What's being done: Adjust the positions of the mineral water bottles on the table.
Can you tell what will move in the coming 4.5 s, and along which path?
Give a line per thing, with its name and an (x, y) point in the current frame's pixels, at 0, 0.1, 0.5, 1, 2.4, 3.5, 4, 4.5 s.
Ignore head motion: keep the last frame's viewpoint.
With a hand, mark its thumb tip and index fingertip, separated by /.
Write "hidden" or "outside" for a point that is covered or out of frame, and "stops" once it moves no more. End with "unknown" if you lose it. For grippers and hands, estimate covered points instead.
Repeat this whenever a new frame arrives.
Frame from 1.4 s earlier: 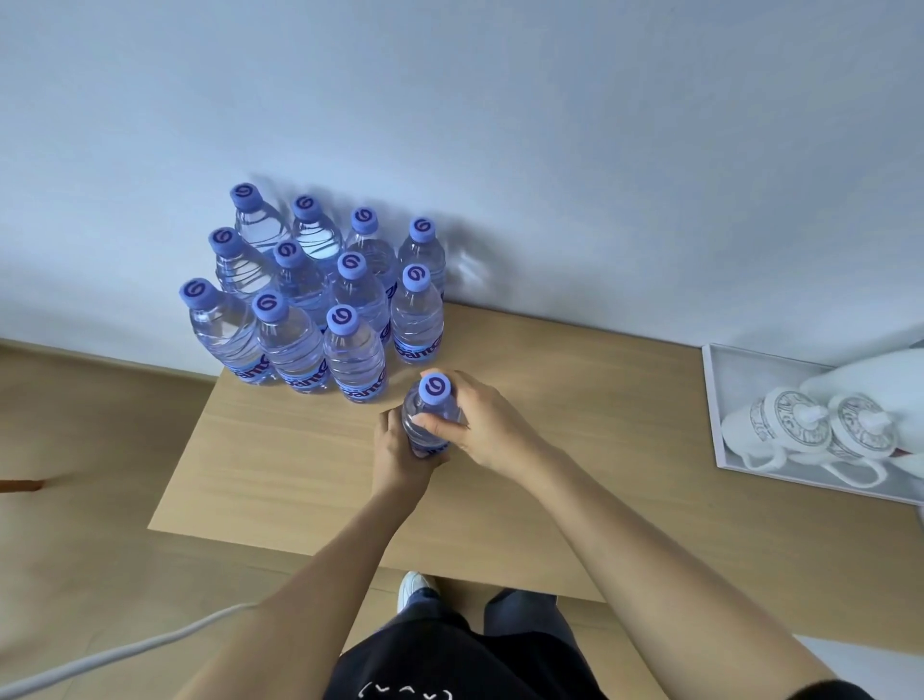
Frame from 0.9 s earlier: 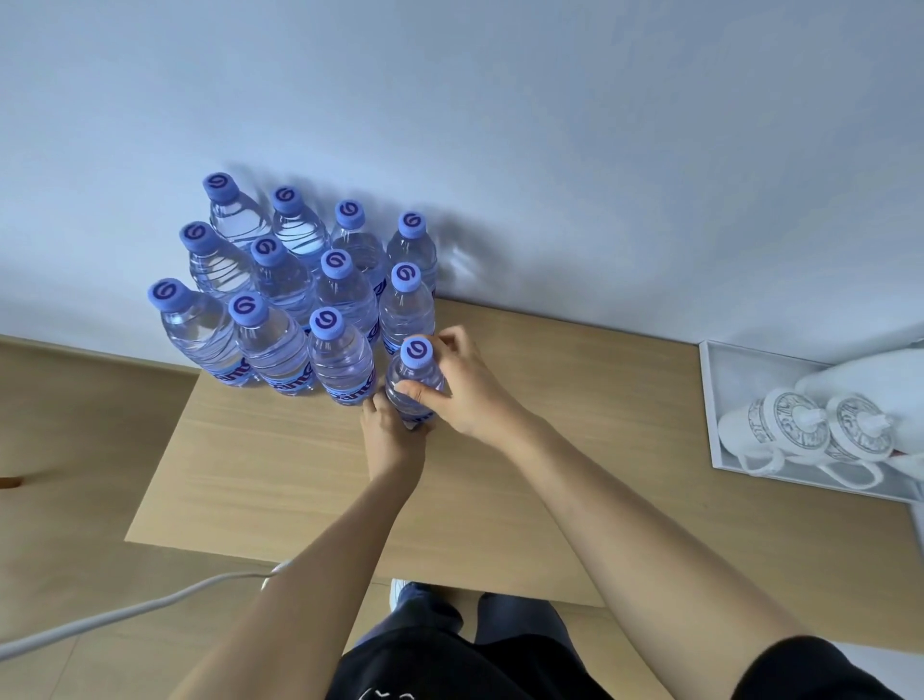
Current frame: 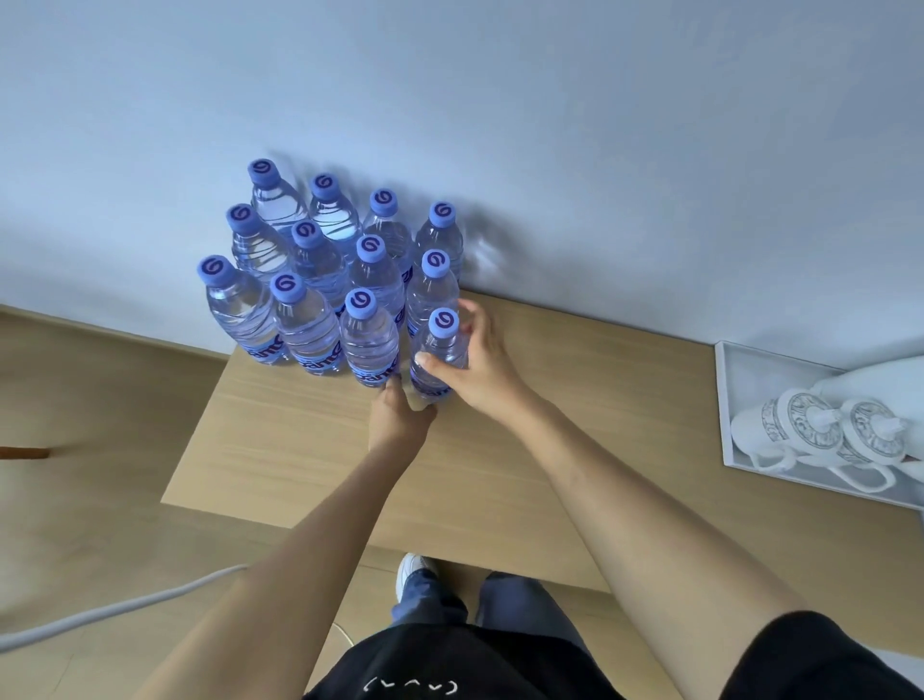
water bottle with blue cap: (439, 355) (439, 354) (438, 359) (437, 357) (418, 349) stops
left hand: (433, 405)/(404, 382) (423, 411)/(394, 387) (398, 415)/(368, 397) (332, 396)/(312, 378) (269, 366)/(244, 336) (202, 293)/(202, 278) (240, 264)/(250, 262) (238, 263)/(250, 267)
right hand: (419, 360)/(454, 307) (420, 373)/(455, 320) (433, 398)/(471, 340) (413, 383)/(446, 352) (388, 367)/(427, 352) (457, 353)/(466, 317) (460, 344)/(446, 304) (445, 335)/(444, 304)

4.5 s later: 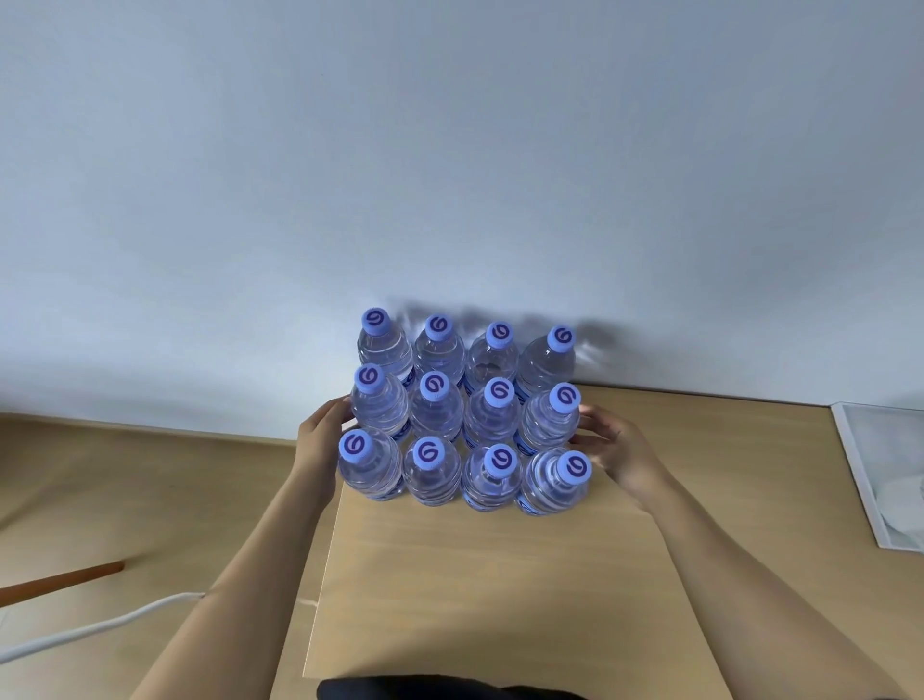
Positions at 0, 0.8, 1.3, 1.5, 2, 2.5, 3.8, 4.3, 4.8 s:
water bottle with blue cap: (432, 471) (432, 471) (432, 471) (432, 471) (432, 471) (432, 471) (432, 477) (423, 504) (422, 476)
left hand: (351, 408)/(364, 410) (361, 371)/(370, 368) (357, 363)/(367, 358) (344, 357)/(349, 349) (361, 425)/(364, 407) (367, 463)/(378, 431) (439, 461)/(447, 430) (457, 466)/(466, 431) (506, 468)/(483, 456)
right hand: (572, 455)/(561, 418) (574, 395)/(564, 366) (576, 393)/(563, 360) (572, 363)/(567, 336) (432, 458)/(431, 429) (377, 521)/(406, 494) (421, 493)/(440, 505) (459, 510)/(477, 515) (474, 500)/(492, 507)

